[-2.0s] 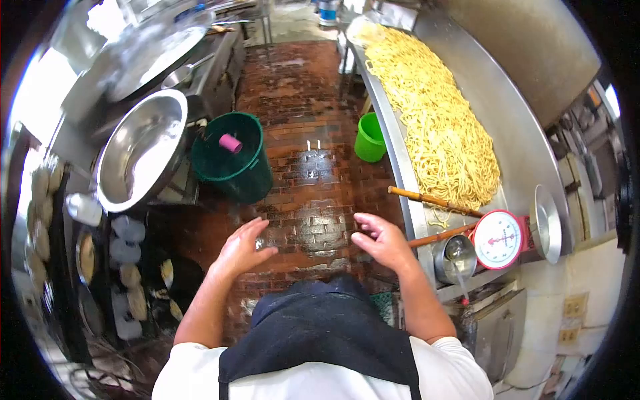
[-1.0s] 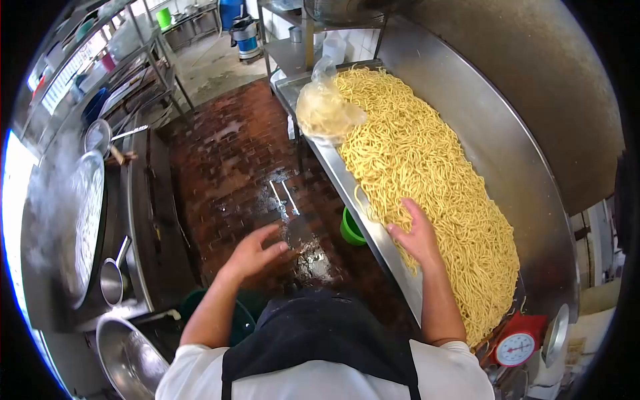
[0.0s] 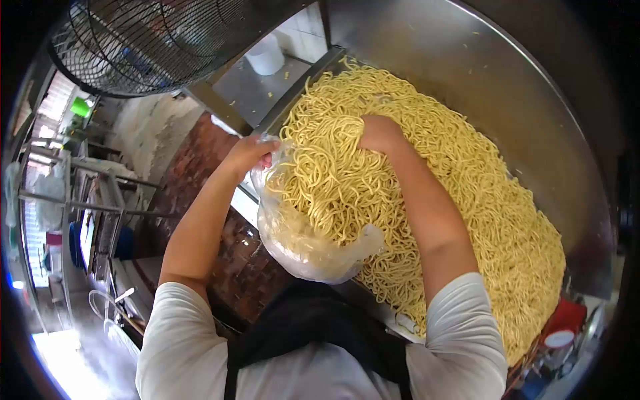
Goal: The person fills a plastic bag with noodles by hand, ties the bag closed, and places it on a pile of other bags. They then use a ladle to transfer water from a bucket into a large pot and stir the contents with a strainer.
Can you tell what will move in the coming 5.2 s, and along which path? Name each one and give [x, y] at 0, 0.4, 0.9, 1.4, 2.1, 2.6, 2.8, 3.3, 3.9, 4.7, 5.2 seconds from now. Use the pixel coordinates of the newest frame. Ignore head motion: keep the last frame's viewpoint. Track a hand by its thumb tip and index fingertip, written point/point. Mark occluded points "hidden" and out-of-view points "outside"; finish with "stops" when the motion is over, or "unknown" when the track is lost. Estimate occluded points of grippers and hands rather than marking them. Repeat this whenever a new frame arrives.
clear plastic bag of noodles: [312, 225] [322, 227] [311, 216] [311, 224] [299, 243] [293, 228] [293, 227] [316, 224] [324, 219] [340, 233] [328, 232]
large pile of yellow noodles: [460, 195] [460, 195] [460, 195] [460, 195] [460, 195] [460, 195] [460, 195] [460, 195] [460, 195] [453, 207] [466, 216]
left hand: [279, 145]/[273, 152] [377, 98]/[386, 117] [247, 167]/[249, 169] [282, 164]/[287, 182] [304, 155]/[308, 178] [287, 135]/[288, 160] [265, 142]/[271, 151] [328, 136]/[342, 150] [381, 218]/[398, 197] [378, 198]/[395, 178] [314, 193]/[343, 166]
right hand: [352, 147]/[362, 133] [333, 197]/[342, 179] [356, 203]/[345, 165] [396, 196]/[398, 182] [273, 202]/[275, 190] [294, 223]/[290, 199] [296, 236]/[290, 200] [360, 190]/[369, 171] [295, 216]/[300, 197] [498, 188]/[506, 187] [468, 249]/[481, 235]

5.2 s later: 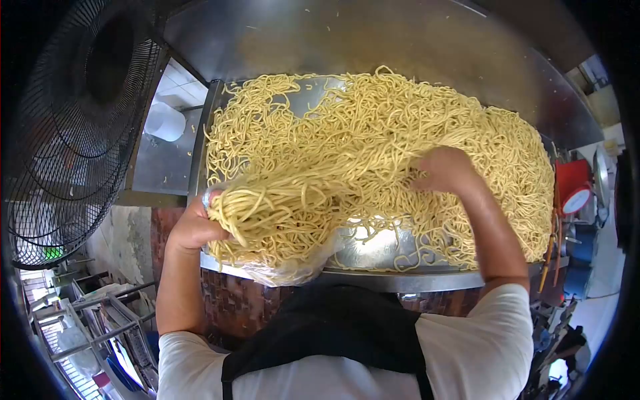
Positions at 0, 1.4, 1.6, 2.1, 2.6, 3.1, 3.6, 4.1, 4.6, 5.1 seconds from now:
clear plastic bag of noodles: [280, 250] [270, 253] [265, 247] [265, 254] [240, 344] [290, 241] [329, 277] [313, 256] [286, 245] [289, 243]
large pile of yellow noodles: [405, 155] [426, 165] stops
left hand: [232, 236]/[242, 197] [244, 241]/[249, 195] [213, 249]/[212, 226] [232, 237]/[230, 206] [183, 306]/[230, 217] [333, 186]/[334, 161] [352, 249]/[366, 232] [299, 221]/[304, 199] [228, 229]/[225, 228] [231, 238]/[231, 221]
right hand: [416, 189]/[424, 167] [503, 99]/[503, 83] [509, 106]/[513, 84] [304, 233]/[288, 202] [192, 254]/[173, 227] [279, 253]/[271, 238] [386, 119]/[377, 112] [478, 82]/[475, 85] [465, 127]/[463, 110] [287, 205]/[292, 176]

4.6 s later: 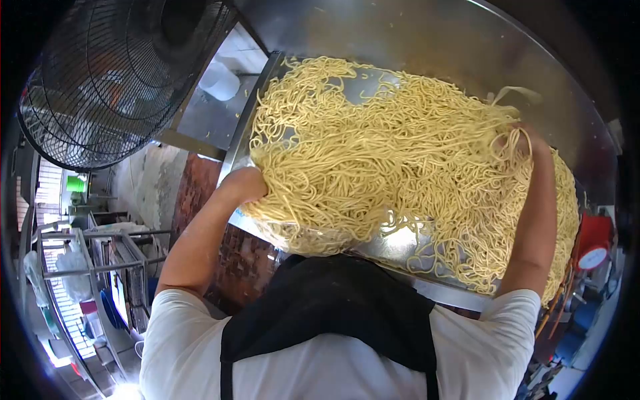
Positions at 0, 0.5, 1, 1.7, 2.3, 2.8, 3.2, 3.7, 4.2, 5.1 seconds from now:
clear plastic bag of noodles: [310, 215] [314, 208] [262, 279] [315, 211] [310, 225] [305, 207] [306, 205] [257, 250] [275, 214] [323, 223]
left hand: [259, 186]/[256, 185] [261, 190]/[265, 176] [236, 207]/[286, 159] [366, 169]/[370, 154] [273, 189]/[286, 176] [246, 188]/[248, 177] [254, 194]/[257, 182] [220, 193]/[262, 168] [168, 189]/[197, 174] [340, 196]/[350, 174]
right hand: [503, 147]/[505, 131] [321, 174]/[332, 152] [248, 189]/[243, 181] [330, 242]/[325, 220] [473, 84]/[461, 77] [546, 148]/[548, 142] [345, 140]/[344, 108] [275, 185]/[272, 168] [233, 171]/[257, 161] [499, 81]/[503, 81]

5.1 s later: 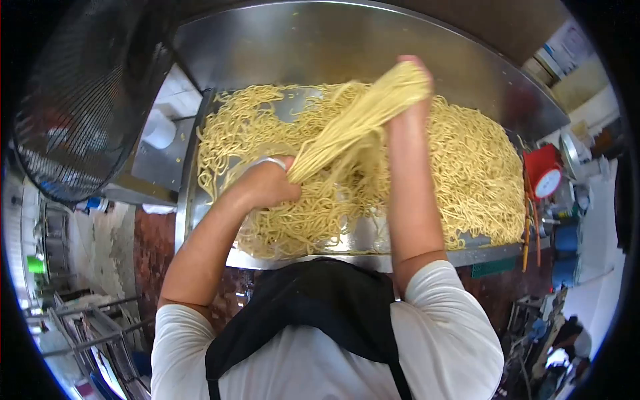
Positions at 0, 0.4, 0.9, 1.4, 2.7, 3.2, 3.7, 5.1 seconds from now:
clear plastic bag of noodles: [290, 218] [275, 216] [268, 207] [268, 210] [279, 213] [269, 209] [266, 209] [258, 208]
left hand: [299, 188]/[302, 170] [225, 196]/[220, 192] [207, 225]/[212, 207] [181, 184]/[207, 174] [253, 203]/[258, 175] [241, 207]/[229, 205] [217, 208]/[211, 199] [141, 204]/[164, 193]
right hand: [404, 61]/[407, 61] [505, 65]/[495, 61] [416, 136]/[419, 129] [278, 191]/[297, 178] [367, 172]/[370, 173] [434, 123]/[437, 135] [461, 136]/[467, 138] [294, 181]/[327, 183]

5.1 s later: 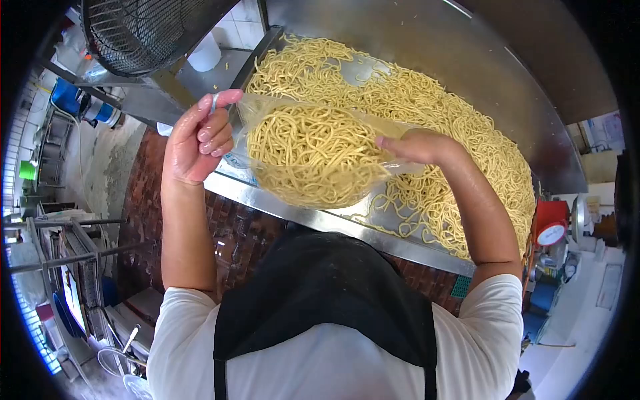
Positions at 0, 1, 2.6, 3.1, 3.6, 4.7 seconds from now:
clear plastic bag of noodles: [315, 153] [347, 180] hidden hidden [584, 219] [584, 219]
large pile of yellow noodles: [435, 135] [435, 135] [435, 135] [435, 135] [435, 135] [408, 164]
left hand: [203, 97]/[237, 95] [335, 170]/[325, 187] unknown
right hand: [376, 137]/[395, 153] [453, 304]/[453, 303] unknown

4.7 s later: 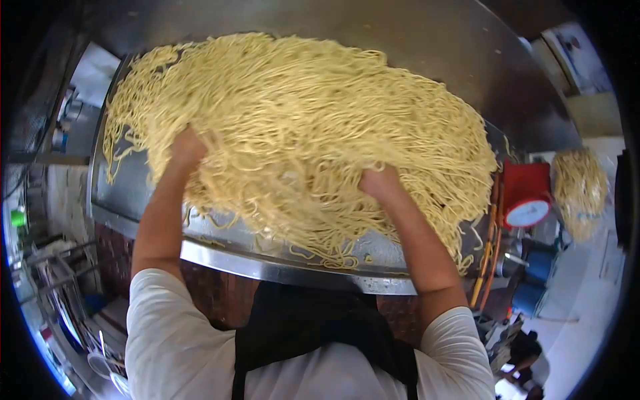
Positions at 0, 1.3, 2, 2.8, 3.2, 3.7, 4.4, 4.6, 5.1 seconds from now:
large pile of yellow noodles: [305, 140] [279, 144] [275, 141] [335, 165] [369, 155] [345, 150] [399, 191] [413, 194] [413, 194]
small noodle scrap: hidden hidden hidden hidden hidden [465, 217] [519, 321] [494, 351] [438, 389]
left hand: [215, 136]/[201, 126] [263, 134]/[257, 113] [243, 140]/[238, 133] [313, 227]/[308, 198] [428, 219]/[436, 200] [399, 190]/[393, 172] [444, 203]/[446, 169] [467, 239]/[463, 206] [507, 309]/[511, 300]
right hand: [361, 175]/[359, 155] [385, 99]/[399, 90] [348, 207]/[362, 170] [461, 243]/[463, 239] [488, 170]/[489, 165] [474, 213]/[470, 213] [529, 321]/[531, 312] [507, 353]/[510, 345] [445, 394]/[446, 389]

